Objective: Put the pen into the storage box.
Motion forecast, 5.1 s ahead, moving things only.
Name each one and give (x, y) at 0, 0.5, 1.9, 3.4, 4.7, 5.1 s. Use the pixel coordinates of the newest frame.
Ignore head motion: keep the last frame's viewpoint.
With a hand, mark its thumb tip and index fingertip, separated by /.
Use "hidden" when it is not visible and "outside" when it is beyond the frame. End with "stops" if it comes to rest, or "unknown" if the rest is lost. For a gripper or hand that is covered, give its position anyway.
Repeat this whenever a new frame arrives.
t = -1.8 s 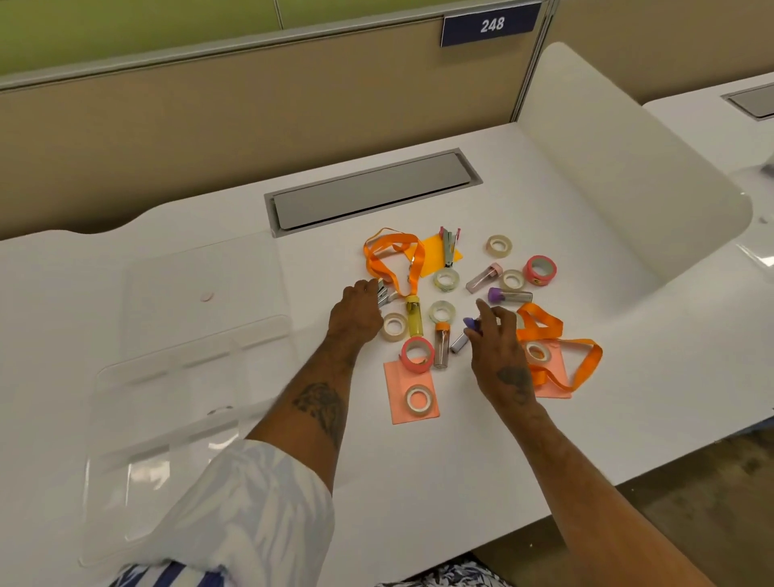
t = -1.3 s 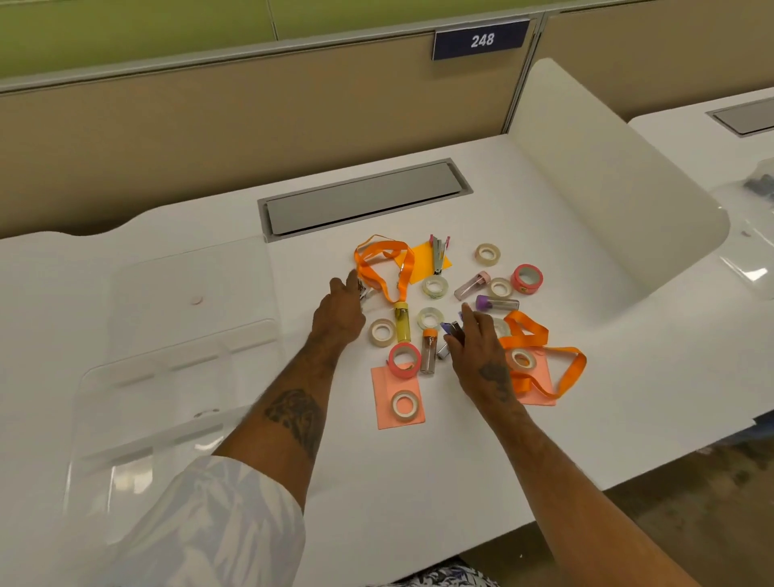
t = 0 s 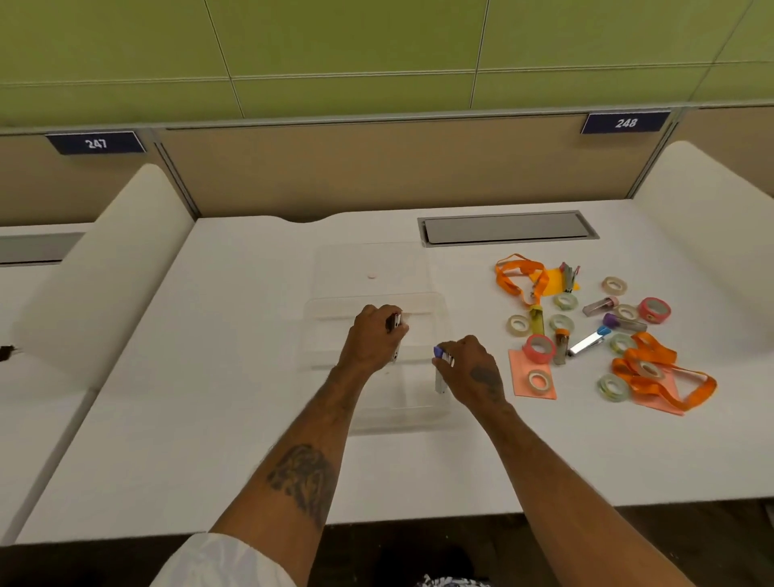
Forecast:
silver stapler with black trim: (394, 333) (410, 363) (413, 387) stops
silver stapler with purple trim: (440, 367) (438, 384) stops
silver stapler with light blue trim: (589, 341) (589, 341) (589, 341) (599, 331) (525, 274) (467, 286)
silver stapler with pink trim: (568, 277) (568, 277) (568, 277) (570, 274) (563, 255) (501, 281)
left hand: (404, 324)/(399, 311) (422, 346)/(409, 350) (450, 333)/(434, 288) (599, 337)/(578, 338) (537, 274)/(514, 251) (477, 276)/(462, 264)
right hand: (437, 358)/(441, 349) (438, 358)/(448, 346) (491, 343)/(510, 313) (569, 270)/(573, 261) (571, 243)/(562, 242) (502, 260)/(496, 262)

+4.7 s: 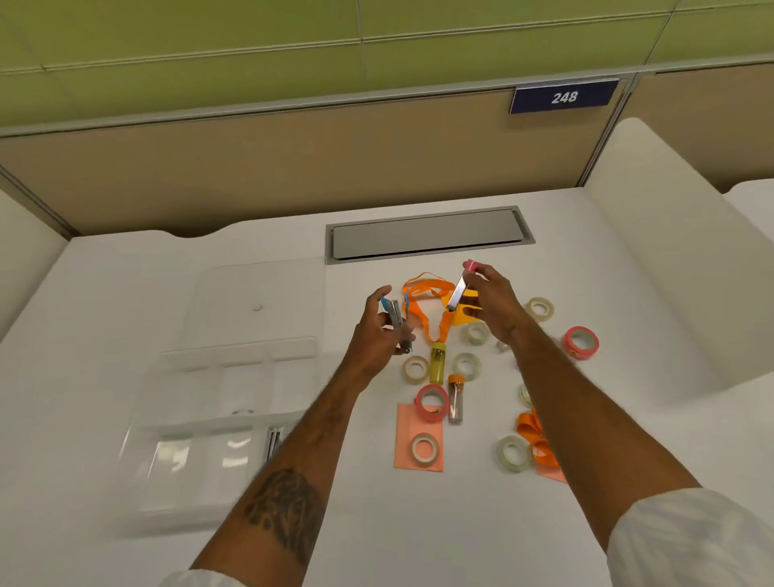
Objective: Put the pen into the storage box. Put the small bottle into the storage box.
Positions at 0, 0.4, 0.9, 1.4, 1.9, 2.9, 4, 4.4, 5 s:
silver stapler with light blue trim: (398, 322) (307, 353) (234, 422) (234, 451) (250, 476) (267, 462) stops
silver stapler with pink trim: (461, 286) (368, 333) (288, 410) (299, 454) (287, 454) stops
left hand: (414, 322)/(392, 289) (325, 336)/(312, 317) (246, 412)/(253, 383) (243, 435)/(251, 411) (258, 460)/(267, 438) (216, 448)/(224, 372) (414, 378)/(404, 331) (431, 365)/(419, 331) (438, 360)/(435, 335)
right hand: (468, 272)/(462, 268) (367, 307)/(367, 306) (272, 390)/(292, 378) (275, 436)/(304, 416) (279, 406)/(315, 384) (267, 432)/(320, 364) (464, 384)/(477, 354) (446, 405)/(454, 367) (445, 387)/(462, 376)

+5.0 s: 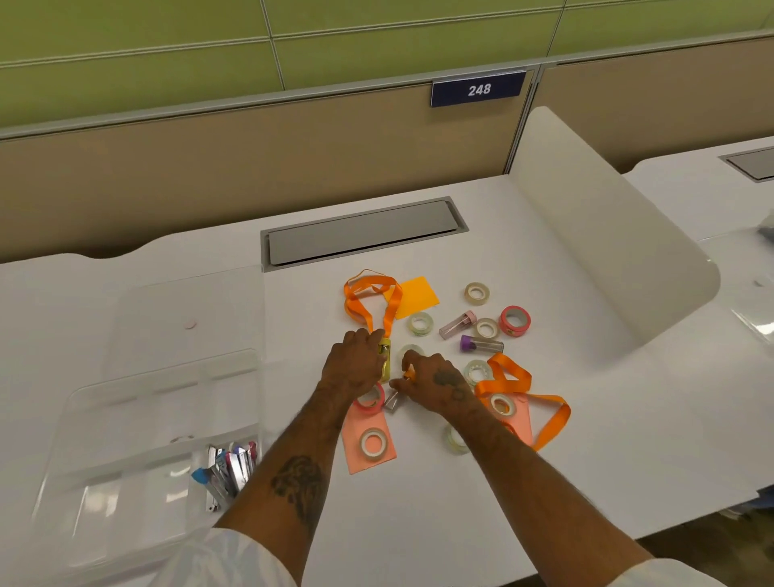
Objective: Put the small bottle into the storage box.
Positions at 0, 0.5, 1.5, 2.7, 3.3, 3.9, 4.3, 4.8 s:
small yellow bottle: (385, 358) (389, 349) (261, 342) (218, 408) stops
small bottle with orange cap: (400, 389) (421, 352) (303, 347) (251, 392) stops
left hand: (382, 355)/(378, 331) (402, 356)/(378, 337) (255, 330)/(240, 321) (212, 398)/(200, 373) (182, 414)/(167, 350) (324, 364)/(307, 313) (411, 341)/(396, 293) (441, 331)/(431, 291)
right hand: (392, 381)/(407, 367) (422, 343)/(426, 326) (299, 337)/(300, 327) (238, 386)/(255, 361) (221, 404)/(263, 341) (361, 369)/(386, 325) (445, 356)/(459, 322) (473, 354)/(461, 335)

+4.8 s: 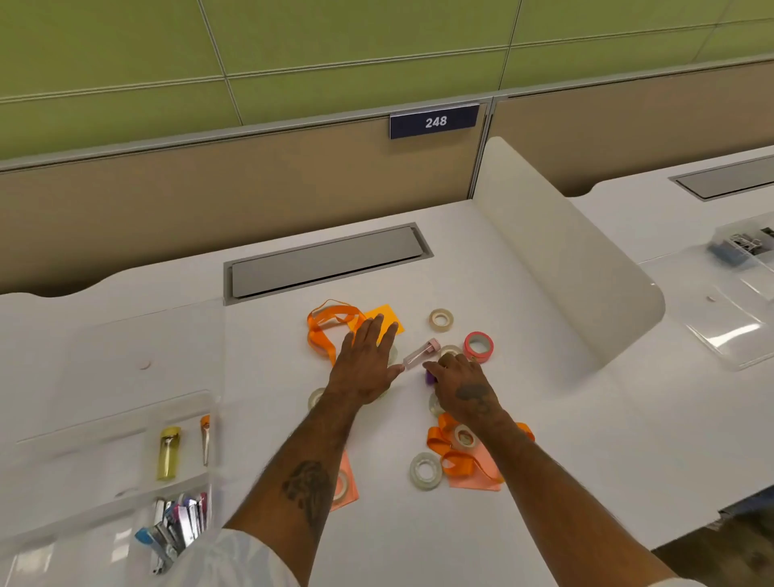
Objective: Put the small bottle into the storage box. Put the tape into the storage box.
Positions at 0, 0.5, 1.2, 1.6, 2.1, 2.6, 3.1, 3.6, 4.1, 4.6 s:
small bottle with pink cap: (420, 353) (429, 350) (400, 331) (274, 372) (168, 434) (185, 450) stops
small bottle with purple cap: (432, 376) (452, 339) (441, 342) (323, 367) (216, 413) (199, 429) (193, 446) stops
left hand: (403, 362)/(392, 321) (424, 363)/(423, 324) (408, 344)/(404, 322) (274, 363)/(276, 342) (163, 426)/(163, 403) (156, 442)/(157, 413) (147, 436)/(124, 388) (215, 429)/(192, 375) (335, 411)/(322, 360) (349, 405)/(336, 366)
right hand: (437, 384)/(425, 365) (456, 346)/(453, 327) (438, 343)/(440, 330) (314, 369)/(316, 350) (197, 409)/(205, 390) (175, 432)/(185, 414) (177, 435)/(192, 409) (269, 432)/(284, 393) (400, 418)/(410, 385) (465, 379)/(470, 351)

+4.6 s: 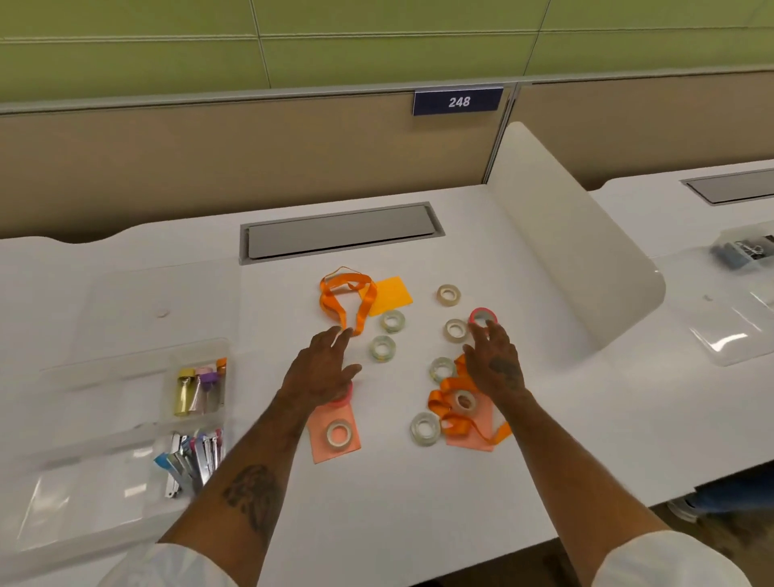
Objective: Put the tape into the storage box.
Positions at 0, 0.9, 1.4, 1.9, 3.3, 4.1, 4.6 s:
red tape roll: (340, 393) (340, 387) (330, 380) (228, 397) (115, 495) stops
red tape roll: (483, 320) (482, 313) (439, 320) (338, 338) (146, 439) (138, 446) (138, 446)
left hand: (358, 362)/(347, 326) (356, 398)/(343, 362) (341, 387)/(326, 360) (228, 408)/(223, 375) (102, 513)/(91, 458) (6, 496)/(7, 424) (99, 467)/(108, 384)
right hand: (469, 348)/(475, 323) (480, 329)/(486, 303) (434, 338)/(444, 308) (321, 374)/(337, 333) (93, 486)/(101, 431) (64, 479)/(101, 400) (184, 442)/(214, 382)

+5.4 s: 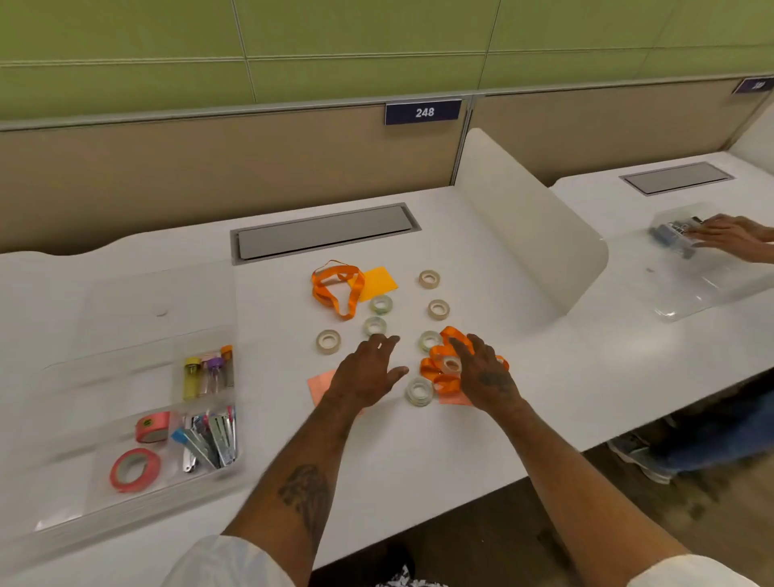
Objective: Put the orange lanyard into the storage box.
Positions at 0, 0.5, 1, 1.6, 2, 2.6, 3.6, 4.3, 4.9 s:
orange lanyard: (450, 362) (453, 361) (454, 357) (439, 322) (382, 289) (179, 278) (14, 317) (72, 323) (117, 364)
left hand: (405, 367)/(394, 335) (437, 370)/(434, 341) (433, 349)/(436, 346) (420, 278)/(424, 278) (369, 245)/(369, 252) (218, 248)/(230, 234) outside (74, 329)/(81, 322) (99, 381)/(90, 350)
right hand: (461, 365)/(457, 335) (466, 362)/(458, 337) (478, 345)/(468, 339) (444, 288)/(434, 276) (364, 270)/(374, 272) (178, 185)/(148, 177) (36, 342)/(32, 348) (55, 317)/(75, 325) (109, 352)/(132, 368)

